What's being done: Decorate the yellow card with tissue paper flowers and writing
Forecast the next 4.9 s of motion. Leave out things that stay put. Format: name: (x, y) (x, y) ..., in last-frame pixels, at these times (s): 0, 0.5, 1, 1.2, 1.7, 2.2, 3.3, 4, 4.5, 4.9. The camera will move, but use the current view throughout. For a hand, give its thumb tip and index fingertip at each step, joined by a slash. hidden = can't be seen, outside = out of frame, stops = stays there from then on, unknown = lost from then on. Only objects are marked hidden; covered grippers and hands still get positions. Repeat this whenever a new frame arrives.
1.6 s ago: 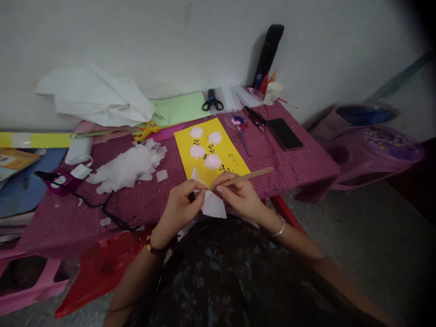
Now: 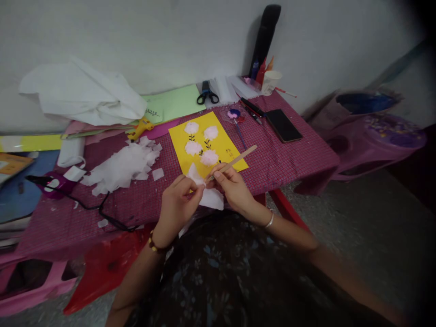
white tissue paper piece: (208, 193) (205, 190) (206, 190) (206, 188) (189, 174) (192, 172) (199, 177) stops
wooden stick tool: (234, 162) (234, 169) (234, 164) (236, 162) (231, 154) (240, 177) (246, 175) (249, 185) (248, 184) (246, 190)
left hand: (200, 187)/(196, 195) (201, 187)/(201, 193) (198, 187)/(197, 192) (194, 184)/(193, 189) (178, 178)/(177, 184) (189, 181)/(190, 185) (205, 184)/(200, 179) (208, 185)/(204, 183) stops
right hand: (213, 172)/(213, 174) (209, 181)/(205, 185) (213, 176)/(211, 177) (217, 170)/(217, 171) (220, 160)/(216, 162) (206, 178)/(201, 174) (215, 180)/(209, 179) (215, 184)/(208, 182) (214, 185)/(207, 182) (212, 186)/(204, 184)

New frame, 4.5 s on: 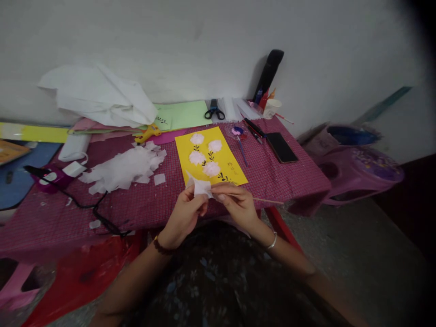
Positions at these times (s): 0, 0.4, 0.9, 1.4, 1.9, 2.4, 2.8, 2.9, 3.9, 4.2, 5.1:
wooden stick tool: (251, 198) (248, 203) (250, 195) (253, 201) (251, 209) (247, 214) (250, 205) (252, 200) (238, 214) (242, 215) (241, 204)
right hand: (218, 195)/(212, 192) (216, 196)/(210, 193) (218, 193)/(214, 189) (220, 196)/(213, 193) (219, 201)/(210, 196) (218, 200)/(209, 196) (220, 196)/(212, 193) (221, 194)/(214, 192) (216, 201)/(206, 200) (216, 201)/(208, 198) (217, 199)/(212, 197)

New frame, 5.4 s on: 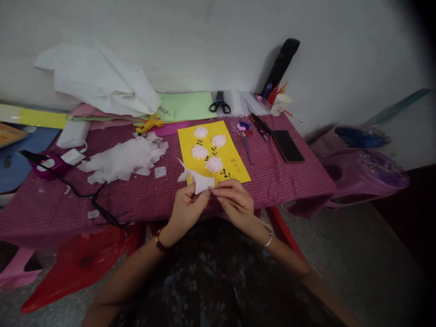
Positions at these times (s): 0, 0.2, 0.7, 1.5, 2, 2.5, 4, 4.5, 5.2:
white tissue paper piece: (202, 183) (201, 180) (202, 182) (205, 178) (203, 188) (185, 177) (200, 179) (199, 183) (200, 183)
wooden stick tool: (244, 212) (238, 215) (217, 202) (244, 186) (247, 186) (237, 197) (224, 188) (226, 198) (226, 196)
left hand: (210, 191)/(209, 199) (209, 190)/(209, 198) (212, 191)/(210, 195) (194, 169)/(197, 185) (201, 184)/(196, 187) (201, 198)/(194, 207) (211, 197)/(208, 203) (212, 194)/(207, 201) (207, 192)/(201, 203)
right hand: (219, 198)/(213, 195) (217, 200)/(210, 199) (219, 198)/(211, 196) (222, 184)/(218, 181) (224, 184)/(218, 182) (220, 187)/(216, 181) (212, 191)/(214, 185) stops

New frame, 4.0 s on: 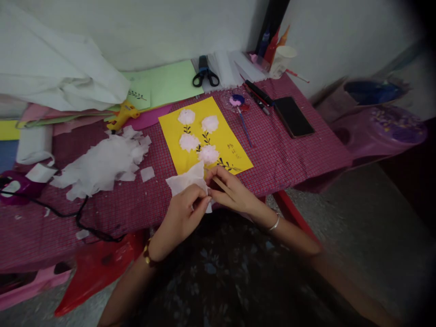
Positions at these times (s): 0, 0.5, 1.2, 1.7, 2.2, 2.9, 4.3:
white tissue paper piece: (191, 180) (191, 184) (193, 184) (202, 185) (200, 190) (204, 192) (206, 195)
wooden stick tool: (221, 186) (226, 199) (226, 194) (227, 187) (226, 197) (230, 196) (228, 199)
left hand: (208, 199)/(206, 206) (208, 196)/(204, 203) (202, 194)/(197, 208) (203, 196)/(201, 208) (205, 194)/(203, 201) (204, 194)/(203, 201) (210, 197)/(210, 203)
right hand: (208, 192)/(209, 184) (207, 192)/(209, 189) (209, 191)/(211, 185) (215, 185)/(217, 182) (210, 191)/(210, 189) stops

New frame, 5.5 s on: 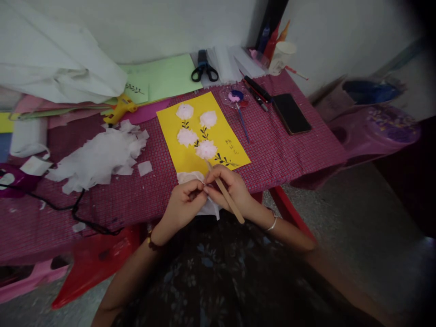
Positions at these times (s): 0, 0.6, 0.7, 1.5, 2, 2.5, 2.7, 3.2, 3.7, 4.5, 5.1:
white tissue paper piece: (204, 190) (206, 195) (207, 196) (210, 195) (211, 195) (207, 197) (205, 198) (203, 194) (206, 195) (206, 194) (204, 186)
wooden stick tool: (227, 194) (226, 187) (227, 187) (231, 182) (230, 183) (228, 190) (227, 191) (226, 187) (230, 195) (229, 184) (231, 183)
left hand: (207, 193)/(206, 199) (208, 192)/(206, 200) (208, 192)/(206, 200) (206, 192)/(206, 197) (211, 192)/(210, 198) (205, 188)/(203, 197) (203, 189)/(201, 200) (202, 187)/(201, 200) (205, 188)/(204, 202) (198, 186)/(198, 198) (210, 198)/(204, 207)
right hand: (206, 189)/(210, 185) (208, 185)/(215, 181) (208, 185)/(216, 181) (211, 183)/(219, 178) (211, 183)/(218, 179) (209, 186)/(215, 183) (209, 187)/(213, 185) (205, 191)/(215, 186) (210, 185)/(216, 188) (211, 183)/(219, 177) (212, 182)/(220, 176)

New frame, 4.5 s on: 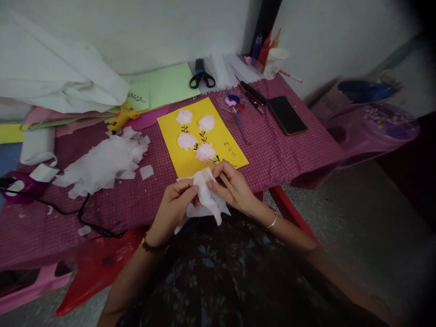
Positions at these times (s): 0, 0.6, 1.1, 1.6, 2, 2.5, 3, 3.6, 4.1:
white tissue paper piece: (206, 194) (203, 186) (208, 181) (209, 182) (211, 183) (212, 181) (211, 183) (213, 186) (216, 188)
wooden stick tool: (228, 184) (230, 184) (264, 172) (255, 195) (256, 191) (248, 188) (241, 187) (234, 187) (243, 183)
left hand: (198, 187)/(198, 198) (210, 199)/(204, 208) (213, 195)/(209, 204) (215, 193)/(213, 203) (218, 195)/(214, 206) (218, 195)/(216, 204) (220, 197)/(217, 205) stops
right hand: (211, 184)/(218, 178) (211, 183)/(219, 177) (243, 166)/(234, 162) (231, 193)/(231, 191) (230, 193)/(234, 197) (228, 193)/(227, 196) (223, 193)/(226, 199) (219, 196)/(224, 200) (225, 192)/(228, 199)

